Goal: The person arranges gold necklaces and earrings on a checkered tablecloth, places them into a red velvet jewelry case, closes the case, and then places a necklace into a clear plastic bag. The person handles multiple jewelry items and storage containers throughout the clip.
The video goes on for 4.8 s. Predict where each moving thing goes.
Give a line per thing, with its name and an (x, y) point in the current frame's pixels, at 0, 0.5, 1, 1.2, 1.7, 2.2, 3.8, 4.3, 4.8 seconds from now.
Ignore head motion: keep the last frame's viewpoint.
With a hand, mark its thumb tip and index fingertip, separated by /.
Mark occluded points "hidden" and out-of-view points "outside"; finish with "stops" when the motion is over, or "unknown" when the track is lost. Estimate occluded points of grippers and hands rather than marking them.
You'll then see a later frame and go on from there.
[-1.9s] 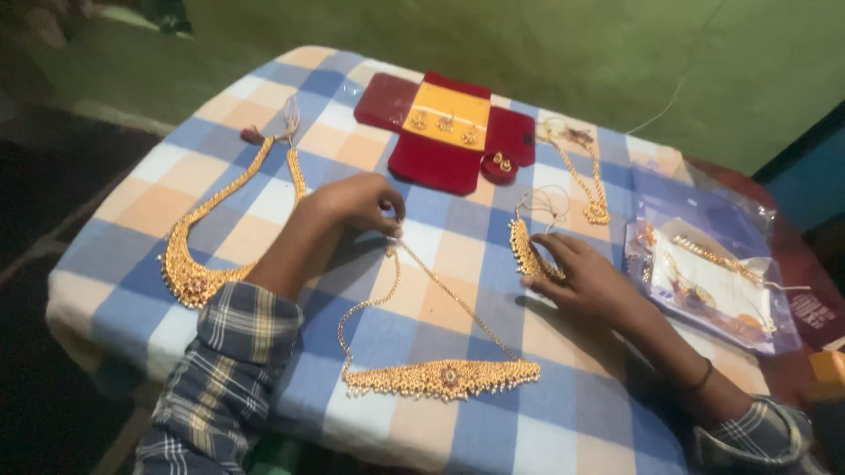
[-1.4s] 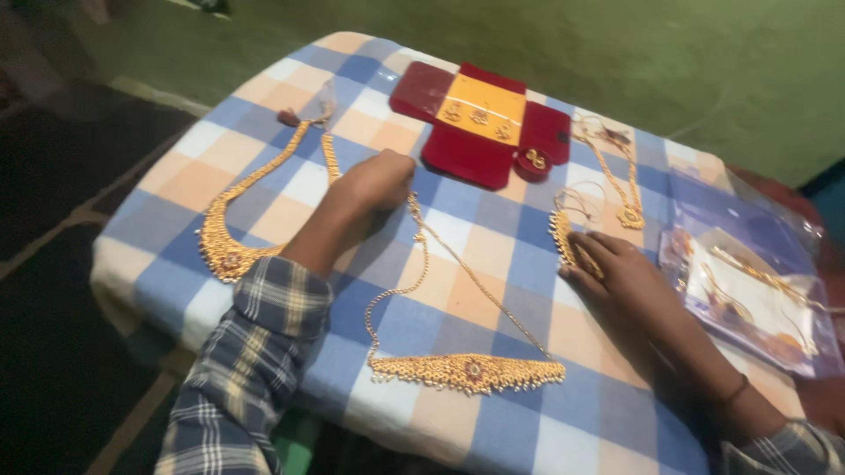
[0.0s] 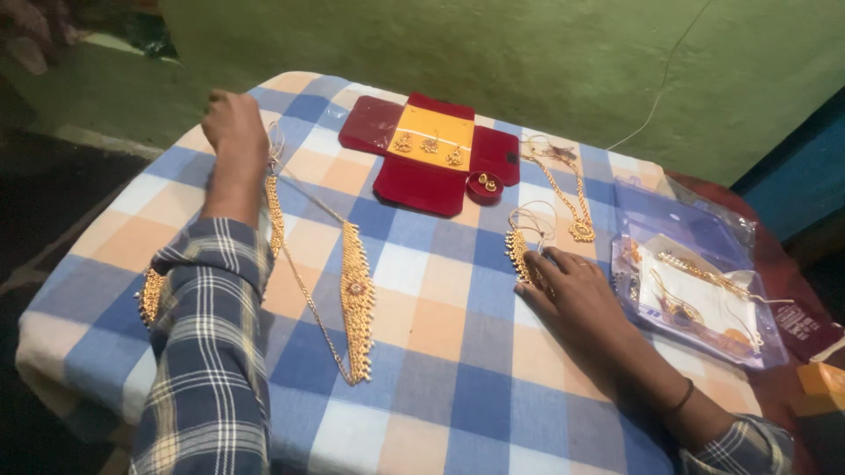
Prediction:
gold choker band with thin chain: (355, 290) (351, 264) (329, 244) (329, 246) (318, 260) (308, 275) stops
small crescent gold necklace: (523, 261) (530, 241) (566, 259) (581, 266) stops
small round red earring box: (485, 187) (485, 187) (485, 187) (487, 184) (545, 204) (575, 206) (582, 214) stops
red velvet jewelry case with yellow lining: (430, 144) (430, 144) (430, 144) (430, 144) (442, 136) (443, 144) hidden (461, 294) (461, 294)
gold pendant necklace with tassel cord: (568, 198) (568, 198) (568, 198) (568, 198) (568, 198) (568, 198) (568, 198) (565, 173) (602, 171)
left hand: (241, 120)/(232, 108) (407, 331)/(402, 312) (319, 318)/(331, 302) (323, 312)/(328, 303) (430, 214)/(434, 175) (424, 204)/(427, 192) unknown
right hand: (519, 287)/(529, 252) (527, 266)/(540, 247) (487, 211)/(508, 165) (475, 200)/(480, 165) (535, 222)/(538, 200) (570, 217)/(575, 196) (566, 188)/(590, 169) (573, 190)/(581, 184) (601, 171)/(608, 170)

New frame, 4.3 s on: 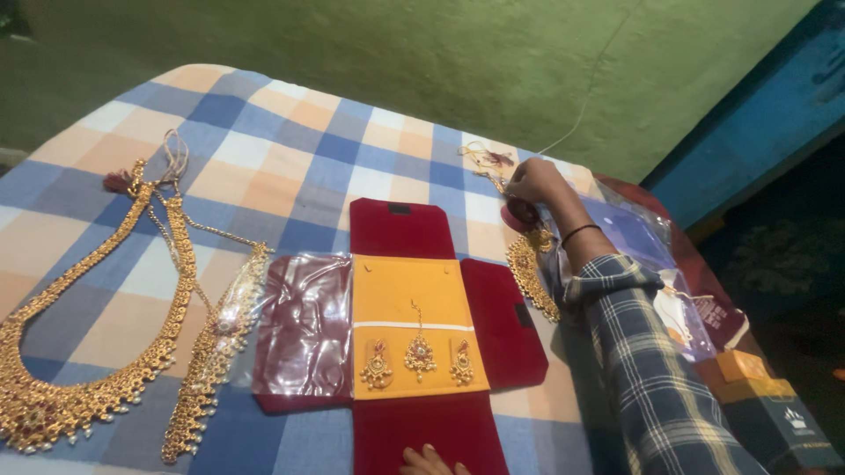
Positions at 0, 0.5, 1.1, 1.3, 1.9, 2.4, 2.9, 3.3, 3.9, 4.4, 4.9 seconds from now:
gold pendant necklace with tassel cord: (507, 185) (544, 181) (654, 141) (732, 156) (698, 450) (549, 405) (537, 428) (539, 428) (538, 432) (550, 429) (552, 417)
left hand: (455, 466)/(420, 447) (440, 474)/(431, 462) (469, 446)/(452, 432) (508, 335)/(497, 292) (501, 379)/(512, 339) (479, 372)/(496, 370) (492, 406)/(510, 390) (492, 414)/(500, 399) (494, 420)/(499, 416) (490, 420)/(498, 416) (463, 411)/(474, 404)
right hand: (509, 191)/(515, 184) (534, 171)/(540, 170) (639, 96)/(633, 95) (657, 87)/(647, 83) (575, 222)/(557, 209) (560, 336)/(544, 317) (511, 420)/(494, 367) (531, 406)/(525, 392) (547, 407)/(537, 403) (582, 399)/(572, 397) (603, 390)/(587, 389)

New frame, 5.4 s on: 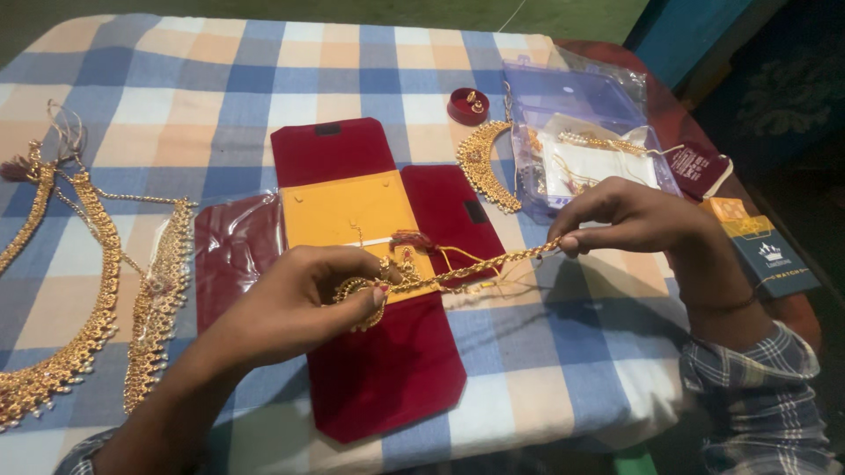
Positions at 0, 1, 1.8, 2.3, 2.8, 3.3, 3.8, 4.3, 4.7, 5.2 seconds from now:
gold pendant necklace with tassel cord: (456, 274) (440, 292) (433, 328) (431, 333) (443, 314) (414, 266) (372, 226) (365, 227) (367, 221) (383, 218)
left hand: (380, 300)/(395, 293) (347, 320)/(354, 309) (348, 358)/(341, 351) (354, 362)/(329, 372) (366, 375)/(351, 374) (376, 373)/(343, 385) (378, 318)/(364, 332) (389, 313)/(365, 333) (368, 327)/(373, 331) (364, 334)/(366, 337)
right hand: (572, 249)/(552, 247) (552, 256)/(544, 260) (555, 321)/(545, 317) (540, 291)/(542, 273) (535, 221)/(536, 217) (476, 122)/(475, 116) (355, 46)/(360, 37) unknown

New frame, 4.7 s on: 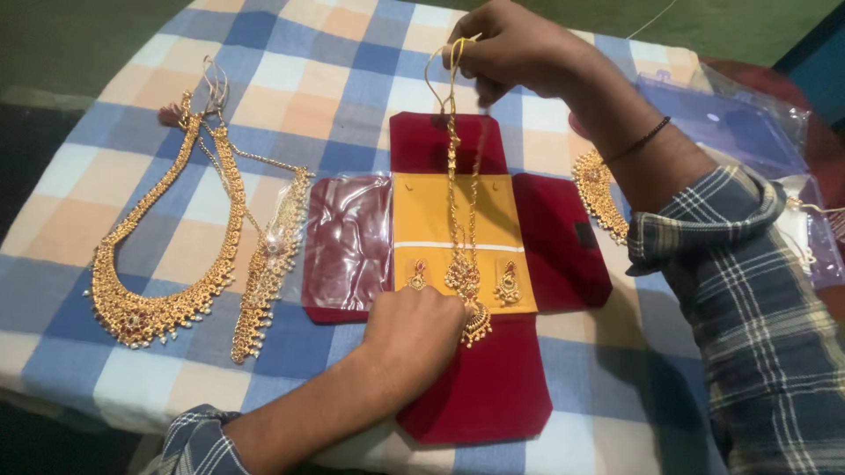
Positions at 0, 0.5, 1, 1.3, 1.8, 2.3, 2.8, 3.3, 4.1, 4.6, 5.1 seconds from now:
gold pendant necklace with tassel cord: (463, 218) (475, 217) (476, 218) (476, 219) (470, 221) (465, 231) (455, 211) (457, 218) (457, 235) (461, 242) (462, 241)
left hand: (446, 323)/(448, 327) (440, 328)/(440, 331) (447, 196)/(429, 197) (476, 151)/(476, 143) (456, 154)/(457, 152) (433, 159)/(423, 159) (411, 157)/(408, 153) (418, 187)/(411, 168) (404, 199)/(408, 190) (412, 197)/(414, 195) (398, 212)/(411, 189)
right hand: (446, 55)/(451, 60) (471, 107)/(472, 101) (479, 115)/(480, 110) (473, 106)/(478, 101) (469, 91)/(471, 97) (469, 138)/(458, 117) (432, 172)/(393, 127) (432, 167)/(420, 158) (435, 181)/(412, 172) (437, 180)/(429, 166) (432, 178)/(421, 167)

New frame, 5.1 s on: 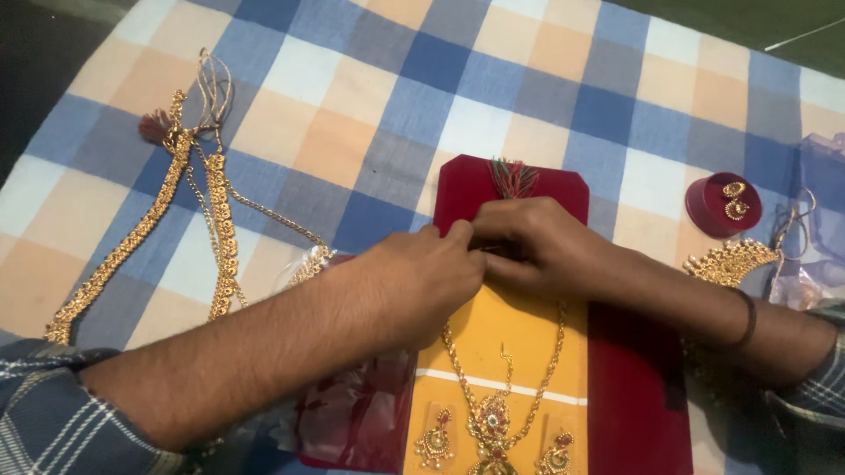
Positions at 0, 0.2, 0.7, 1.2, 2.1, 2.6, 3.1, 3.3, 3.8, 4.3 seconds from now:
gold pendant necklace with tassel cord: (500, 369) (500, 370) (500, 371) (500, 373) (501, 371) (501, 372) (500, 374) (500, 372) (499, 369) (518, 366)
left hand: (425, 307)/(448, 270) (426, 304)/(450, 268) (440, 295)/(453, 274) (436, 301)/(454, 278) (414, 301)/(455, 266) (428, 294)/(447, 274) (417, 303)/(446, 272) (420, 299)/(447, 257) (434, 295)/(453, 259) (497, 316)/(526, 291)
right hand: (479, 265)/(467, 244) (480, 268)/(469, 247) (484, 274)/(473, 257) (504, 292)/(484, 265) (524, 285)/(498, 272) (486, 298)/(476, 269) (489, 300)/(470, 279) (511, 307)/(480, 277) (561, 289)/(537, 259) (586, 301)/(567, 276)

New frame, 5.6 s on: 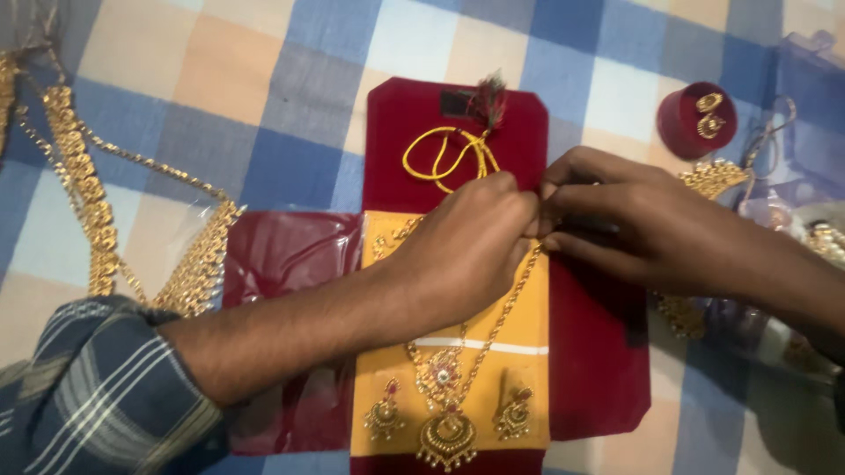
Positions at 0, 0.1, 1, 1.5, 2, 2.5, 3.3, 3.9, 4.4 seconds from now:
gold pendant necklace with tassel cord: (469, 332) (469, 334) (468, 325) (463, 328) (464, 327) (464, 321) (460, 317) (462, 359) (487, 405)
left hand: (520, 237)/(518, 240) (522, 240)/(518, 244) (468, 224)/(514, 191) (535, 241)/(523, 219) (502, 250)/(501, 234) (480, 271)/(472, 260) (460, 171)/(464, 140) (513, 287)/(523, 262) (518, 396)/(559, 363)
right hand: (547, 249)/(539, 230) (543, 245)/(539, 225) (548, 257)/(527, 236) (536, 257)/(539, 237) (543, 278)/(556, 257) (560, 303)/(545, 264) (524, 211)/(523, 167) (525, 269)/(511, 231) (506, 367)/(499, 330)

